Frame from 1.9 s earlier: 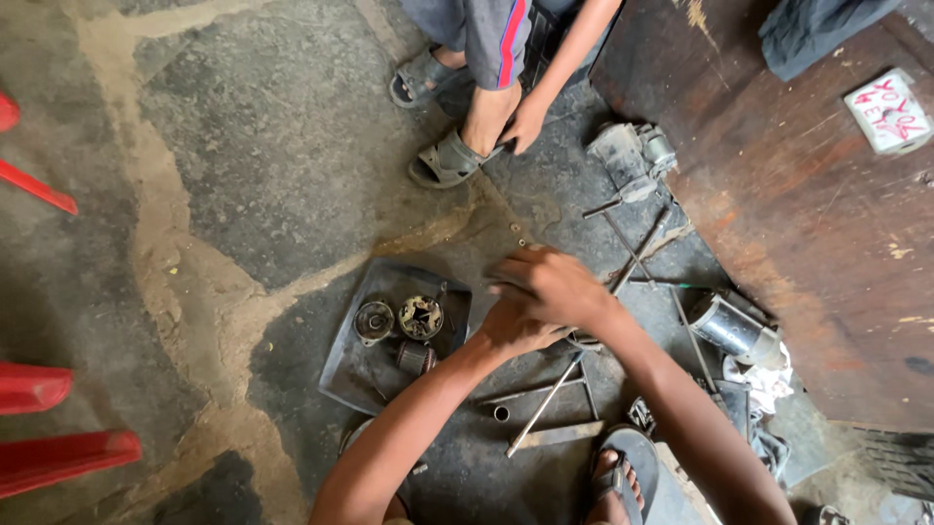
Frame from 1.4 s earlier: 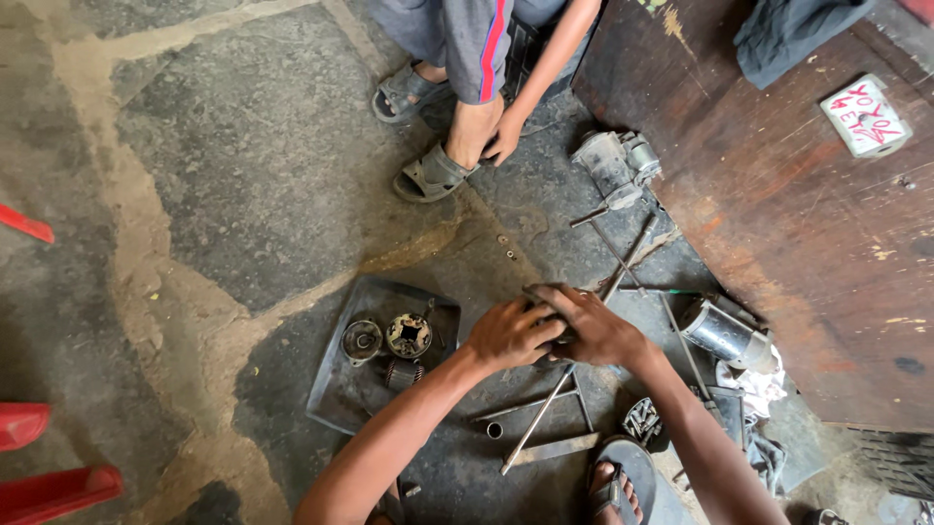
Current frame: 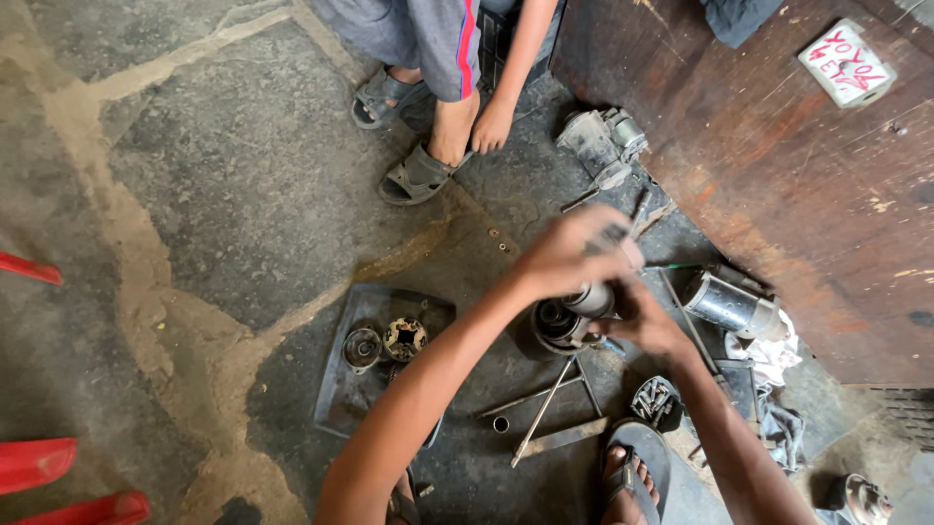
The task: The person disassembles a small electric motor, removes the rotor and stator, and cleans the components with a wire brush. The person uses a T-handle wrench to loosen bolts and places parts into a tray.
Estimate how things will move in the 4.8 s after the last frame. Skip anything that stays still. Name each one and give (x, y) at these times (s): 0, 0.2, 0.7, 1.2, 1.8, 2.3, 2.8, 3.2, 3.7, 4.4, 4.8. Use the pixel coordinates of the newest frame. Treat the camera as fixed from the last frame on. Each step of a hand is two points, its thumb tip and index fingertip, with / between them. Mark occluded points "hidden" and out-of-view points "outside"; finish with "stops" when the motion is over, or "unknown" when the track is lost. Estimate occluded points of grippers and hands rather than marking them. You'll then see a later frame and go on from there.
cylindrical solenoid: (591, 298) (582, 292) (651, 276) (625, 300) (626, 299) (637, 300) (596, 303) (511, 348) (435, 380) (399, 419) (408, 419)
left hand: (615, 258)/(614, 234) (531, 242)/(524, 259) (554, 318)/(533, 262) (565, 359)/(560, 280) (564, 360)/(564, 290) (561, 360)/(561, 286) (579, 350)/(571, 281) (516, 368)/(500, 348) (438, 397)/(415, 375) (398, 426)/(395, 398) (414, 407)/(409, 383)
right hand: (587, 335)/(595, 273) (578, 325)/(590, 281) (609, 319)/(617, 275) (598, 330)/(604, 294) (600, 324)/(603, 296) (598, 326)/(614, 275) (575, 337)/(594, 287) (591, 328)/(596, 307) (620, 325)/(622, 300) (603, 325)/(607, 293) (583, 343)/(586, 312)

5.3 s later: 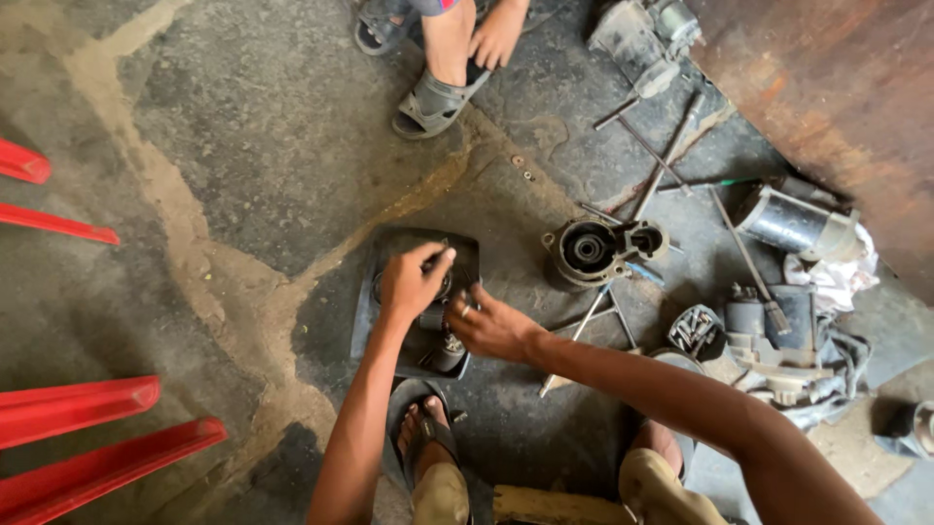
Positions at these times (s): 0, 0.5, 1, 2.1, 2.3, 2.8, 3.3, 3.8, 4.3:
cast metal motor drive housing: (593, 251) (593, 251) (592, 254) (601, 257) (604, 258) (643, 242) (636, 244) (607, 258) (545, 291)
small metal plunger: (533, 273) (461, 295) stops
left hand: (451, 252)/(444, 249) (563, 274)/(539, 229) (609, 296)/(579, 220) (615, 298)/(588, 221) (614, 298)/(589, 220) (605, 291)/(588, 247) (609, 295)/(588, 240) (613, 300)/(582, 227) (555, 342)/(523, 277)
right hand: (486, 335)/(470, 319) (603, 279)/(601, 265) (623, 256)/(638, 244) (634, 246)/(642, 241) (650, 231)/(661, 233) (544, 260)/(544, 241) (533, 271)/(523, 249) (652, 272)/(650, 218) (575, 331)/(573, 237)

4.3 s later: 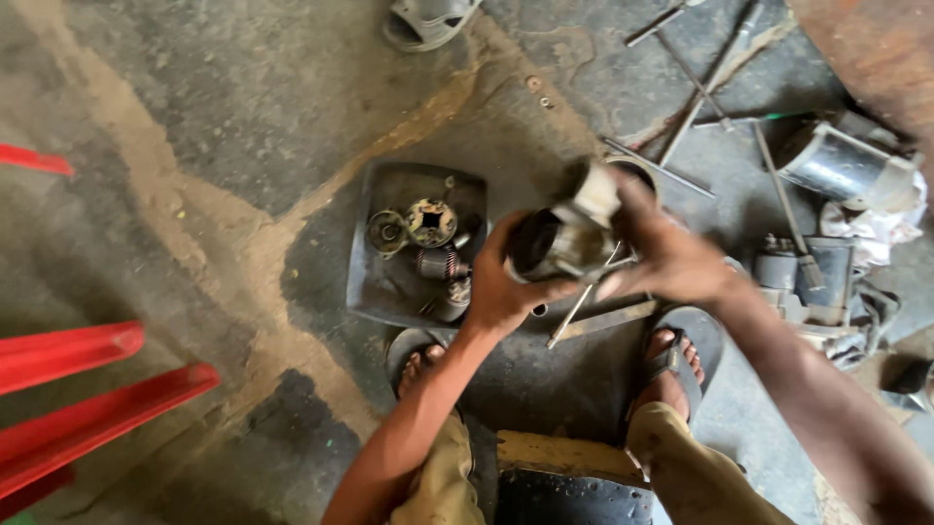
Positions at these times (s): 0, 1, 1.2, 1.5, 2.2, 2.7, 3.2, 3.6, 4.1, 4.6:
cast metal motor drive housing: (566, 233) (417, 267) (431, 243) (568, 180) (730, 179) (470, 267) (410, 274) (486, 274) (695, 121) (818, 417)
pinion drive gear: hidden hidden (382, 287) (391, 287) (382, 288) (420, 133) stops
left hand: (573, 290)/(537, 216) (395, 287)/(430, 267) (403, 278)/(442, 266) (403, 264)/(436, 269) (382, 281)/(368, 295) (387, 288)/(382, 288) (371, 320)/(406, 314) (384, 294)/(399, 285) (399, 227)/(417, 229) (375, 310)/(370, 307)
right hand: (593, 277)/(598, 170) (412, 287)/(421, 207) (443, 267)/(453, 196) (624, 155)/(574, 152) (768, 196)/(709, 137) (467, 305)/(468, 239) (435, 318)/(403, 270) (503, 317)/(483, 247) (701, 225)/(731, 133) (830, 520)/(853, 440)

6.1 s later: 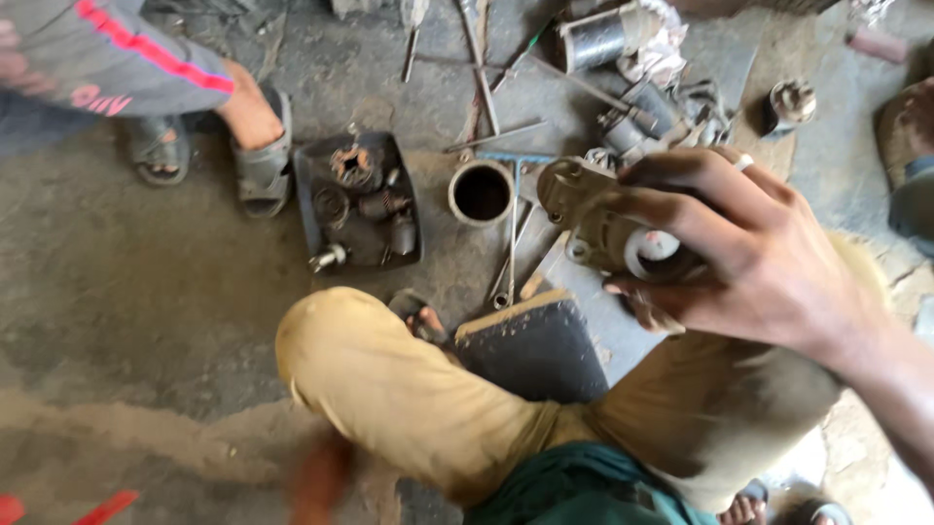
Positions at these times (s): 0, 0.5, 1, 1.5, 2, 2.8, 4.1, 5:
cast metal motor drive housing: (620, 226) (511, 246) (478, 191) (489, 189) (491, 190) (498, 191) stops
wooden wire brush: (546, 265) (546, 265) (541, 265) (580, 206) (512, 222) (490, 162) (568, 165) (494, 153)
left hand: (332, 400)/(299, 382) (513, 303)/(491, 198) (465, 214)/(460, 177) (467, 214)/(461, 168) (475, 207)/(466, 179) (477, 201)/(473, 182) (489, 212)/(483, 163) (475, 205)/(478, 180)
right hand: (614, 296)/(617, 208) (534, 233)/(518, 185) (549, 247)/(540, 236) (595, 231)/(603, 219) (537, 274)/(529, 213) (521, 242)/(512, 175) (566, 220)/(567, 178) (525, 196)/(513, 162)

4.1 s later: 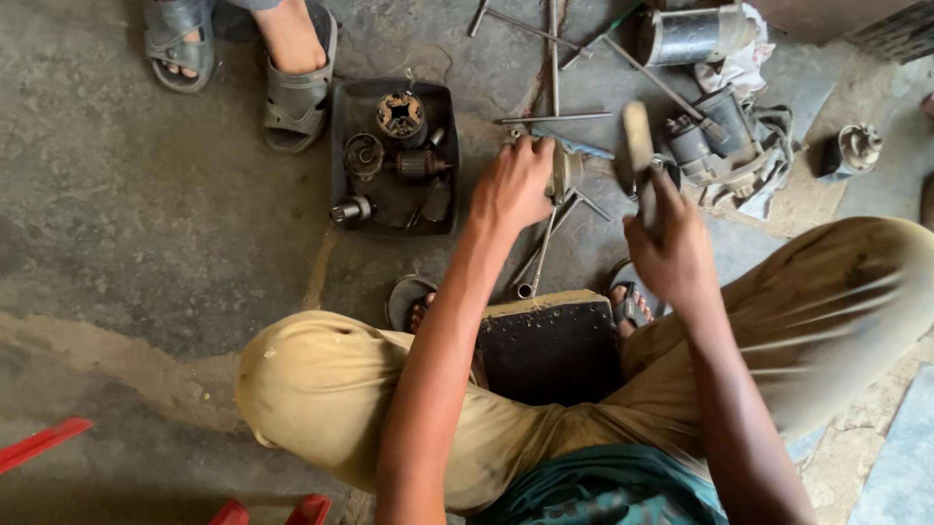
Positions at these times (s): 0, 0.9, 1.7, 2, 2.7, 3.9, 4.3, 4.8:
cast metal motor drive housing: (562, 169) (555, 170) (557, 175) (558, 178) (561, 179) (557, 169) (556, 169) (537, 179)
wooden wire brush: (642, 163) (564, 134) (566, 219) (569, 198) (573, 196) (597, 119) (571, 134) (571, 147)
left hand: (533, 195)/(539, 142) (519, 185)/(529, 160) (520, 186)/(527, 164) (522, 186)/(528, 166) (527, 190)/(533, 169) (519, 188)/(526, 152) (526, 197)/(537, 139) (478, 159)/(453, 133)
right hand: (619, 221)/(631, 177) (580, 187)/(576, 148) (568, 252)/(580, 212) (569, 244)/(582, 202) (570, 237)/(582, 192) (597, 167)/(593, 134) (603, 178)/(589, 138) (597, 191)/(584, 148)

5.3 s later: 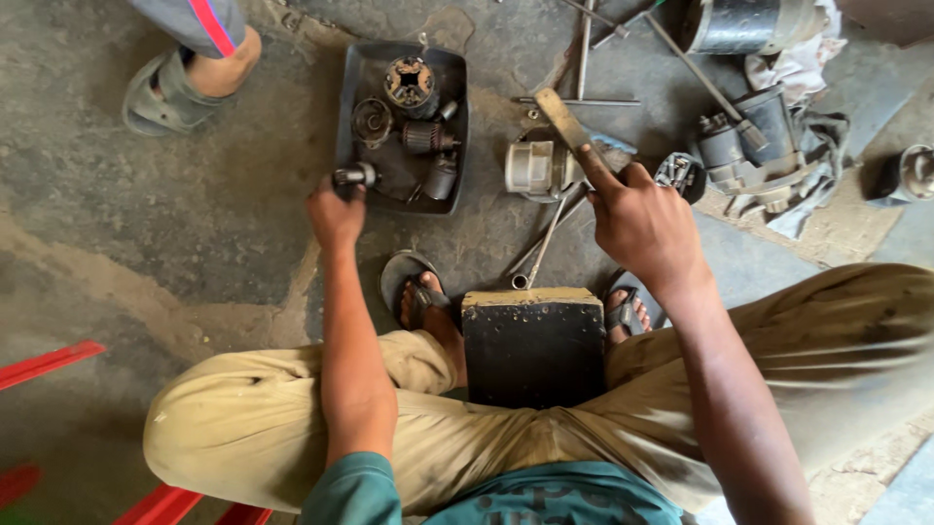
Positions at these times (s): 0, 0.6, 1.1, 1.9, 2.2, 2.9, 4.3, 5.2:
cast metal motor drive housing: (540, 169) (540, 169) (540, 169) (545, 163) (427, 62) (403, 106) stops
pinion drive gear: (355, 176) (381, 170) (407, 163) stops
wooden wire brush: (572, 136) (575, 133) (585, 129) (688, 62) (653, 93) (593, 209) (420, 241) (543, 222)
stator with brush holder: (412, 85) (412, 85) (388, 53) (362, 63) stops
assembled starter motor: (754, 150) (754, 150) (754, 150) (754, 150) (754, 150) (754, 150) (782, 132) (702, 257)
left hand: (364, 185)/(336, 170) (430, 128)/(377, 91) (418, 101)/(386, 13) (501, 183)/(538, 123) (429, 97)/(390, 50) (468, 140)/(447, 116) (451, 232)/(438, 218) (560, 231)/(560, 202)
right hand: (591, 197)/(582, 145) (587, 202)/(587, 146) (588, 188)/(589, 135) (680, 143)/(704, 86) (661, 177)/(675, 136) (618, 233)/(607, 209) (744, 123)/(781, 95) (717, 247)/(738, 198)

